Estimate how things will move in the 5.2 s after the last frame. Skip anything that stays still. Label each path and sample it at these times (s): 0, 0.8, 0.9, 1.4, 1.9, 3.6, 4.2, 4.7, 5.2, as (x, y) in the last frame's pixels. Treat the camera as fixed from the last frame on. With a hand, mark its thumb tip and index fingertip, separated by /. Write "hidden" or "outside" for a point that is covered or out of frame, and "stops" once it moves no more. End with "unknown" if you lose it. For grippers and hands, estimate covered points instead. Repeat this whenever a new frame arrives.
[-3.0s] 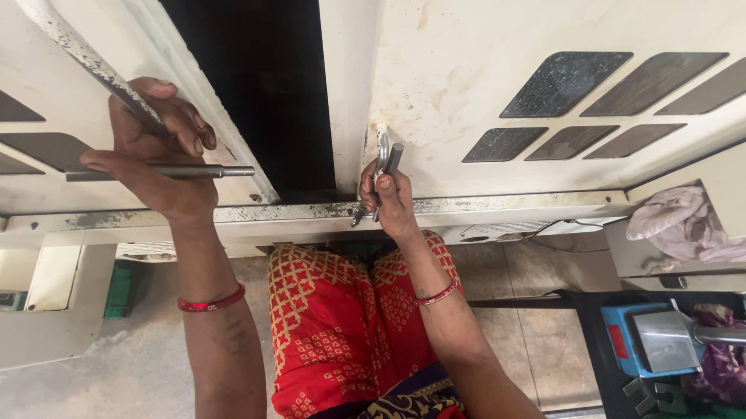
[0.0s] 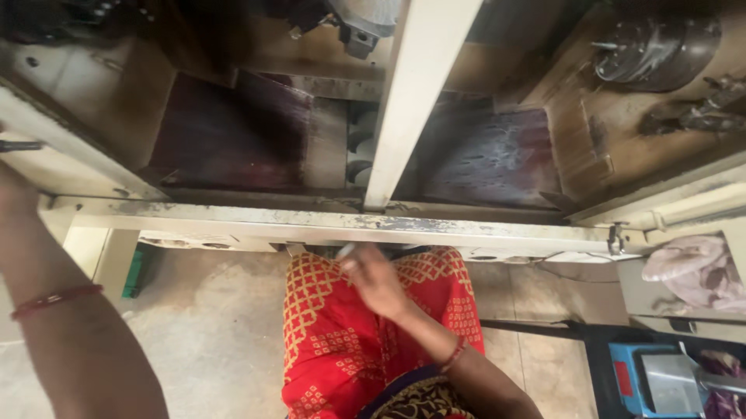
cream sliding machine door with long bar handle: (52, 157) outside stops
steel rod with stepped end: (14, 145) (183, 108) (187, 59) (208, 131) (227, 198) (224, 180) (213, 177) (217, 187) (374, 237)
steel rod: (347, 254) (323, 196) (323, 201) (322, 199) (325, 191) hidden hidden hidden hidden
shiny machined steel rod: hidden (127, 1) (127, 1) (178, 100) (222, 187) (201, 157) (190, 156) (201, 170) (379, 210)
left hand: outside (190, 109)/(194, 95) (185, 49)/(183, 37) (224, 60)/(226, 60) (230, 206)/(227, 180) (228, 191)/(216, 158) (218, 186)/(205, 156) (221, 194)/(211, 169) (384, 214)/(380, 201)
right hand: (353, 265)/(349, 256) (312, 198)/(315, 188) (316, 202)/(312, 194) (310, 197)/(312, 191) (314, 193)/(319, 180) (125, 23)/(140, 3) outside (176, 23)/(182, 30) (378, 244)/(381, 220)

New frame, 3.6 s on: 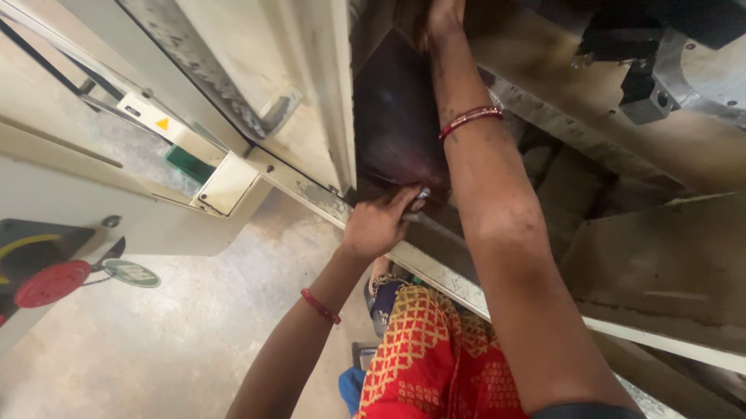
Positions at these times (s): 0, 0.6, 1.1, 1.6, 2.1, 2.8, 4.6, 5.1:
steel rod with stepped end: (410, 209) (405, 204) (399, 212) (528, 362) (693, 392) (717, 402) hidden hidden
shiny machined steel rod: (420, 196) (413, 192) (410, 205) (584, 380) outside outside (633, 417) outside
shiny machined steel rod: outside outside outside outside outside outside (628, 400) (624, 408)
left hand: (406, 220)/(418, 186) (403, 214)/(412, 181) (398, 218)/(406, 193) (560, 355)/(565, 341) outside outside (586, 389)/(607, 378) (584, 390)/(605, 383)
right hand: outside outside (459, 13)/(453, 17) (525, 366)/(544, 348) (692, 387)/(696, 386) (703, 398)/(715, 401) unknown

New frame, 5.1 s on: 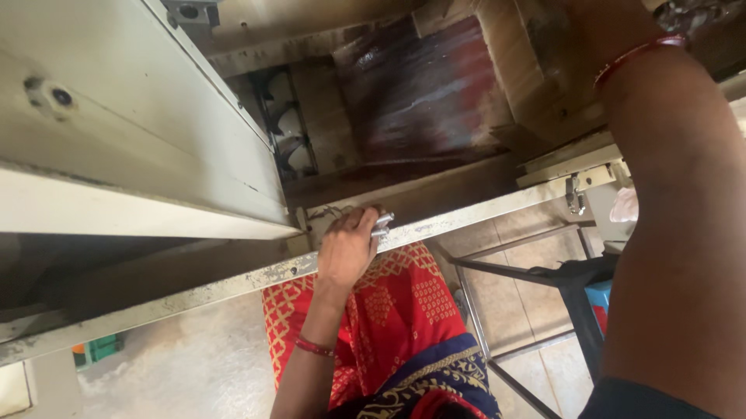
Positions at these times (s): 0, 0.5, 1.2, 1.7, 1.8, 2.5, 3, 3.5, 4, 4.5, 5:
cream sliding machine door with short chrome handle: (571, 163) (571, 163) (571, 163) (571, 163) (571, 163) (571, 163) (701, 130) (483, 168) (427, 169) (465, 134) (485, 116)
shiny machined steel rod: (378, 233) (378, 227) (374, 226) (377, 215) (377, 214) (382, 208) (381, 219) (255, 302) outside outside hidden
shiny machined steel rod: (381, 221) (380, 216) (373, 210) (373, 197) (373, 195) (377, 193) (382, 217) (234, 321) outside outside hidden
left hand: (372, 231)/(373, 214) (373, 228)/(371, 210) (371, 228)/(364, 209) (372, 219)/(368, 200) (371, 218)/(369, 201) (370, 212)/(371, 195) (378, 222)/(375, 202) (256, 307)/(248, 290) outside outside outside

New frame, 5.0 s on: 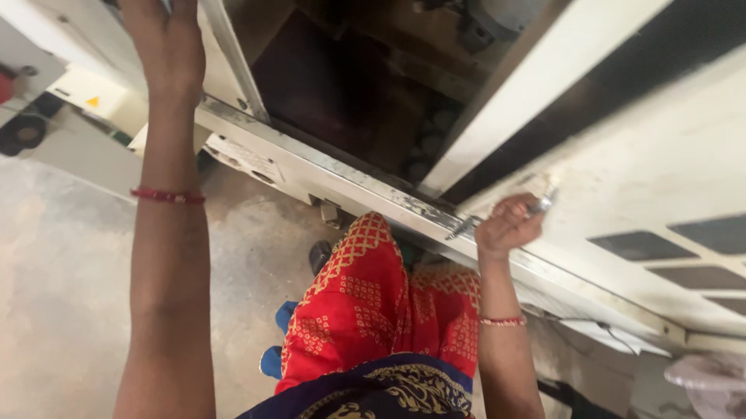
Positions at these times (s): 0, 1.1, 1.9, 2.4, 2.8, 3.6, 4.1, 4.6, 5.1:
cream sliding machine door with long bar handle: (210, 47) (341, 84) (363, 107) (400, 145) stops
cream sliding machine door with short chrome handle: (647, 209) (674, 202) (588, 195) (558, 175) stops
shiny machined steel rod: hidden (472, 180) (474, 222) (440, 269) (488, 295) (444, 300) (435, 297) (432, 299) (439, 303)
shiny machined steel rod: hidden (494, 169) (487, 207) (447, 265) (500, 301) outside outside outside outside
left hand: outside (494, 173)/(495, 161) (519, 212)/(505, 201) (459, 235)/(454, 244) (496, 307)/(496, 304) (451, 283)/(457, 294) (441, 281)/(448, 292) (440, 283)/(446, 292) (446, 286)/(453, 297)
right hand: (522, 210)/(512, 201) (517, 191)/(508, 174) (482, 202)/(512, 194) (467, 273)/(475, 247) (499, 332)/(494, 312) outside outside outside outside

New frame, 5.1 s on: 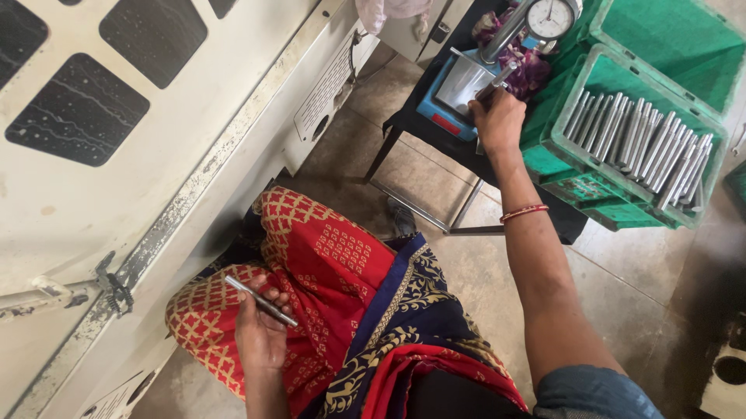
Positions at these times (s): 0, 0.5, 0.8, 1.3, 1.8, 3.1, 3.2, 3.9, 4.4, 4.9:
shiny machined steel rod: (261, 301) (262, 302) (263, 303) (265, 302) (266, 301) (270, 298) (269, 298) (274, 294) (272, 292) (305, 235)
shiny machined steel rod: (494, 83) (497, 76) (497, 74) (497, 69) (496, 68) (496, 81) (496, 81) (502, 77) (506, 80) (359, 187)
left hand: (239, 294)/(261, 279) (240, 295)/(262, 279) (242, 295)/(264, 280) (245, 293)/(266, 279) (246, 294)/(267, 279) (251, 291)/(272, 277) (251, 290)/(272, 276) (256, 286)/(277, 274) (255, 282)/(276, 271) (292, 233)/(308, 216)
right hand: (471, 102)/(484, 100) (472, 96)/(484, 93) (473, 94)/(486, 90) (473, 91)/(487, 85) (473, 91)/(487, 84) (473, 101)/(482, 97) (475, 99)/(483, 95) (477, 97)/(488, 92) (477, 99)/(497, 85) (372, 215)/(371, 205)

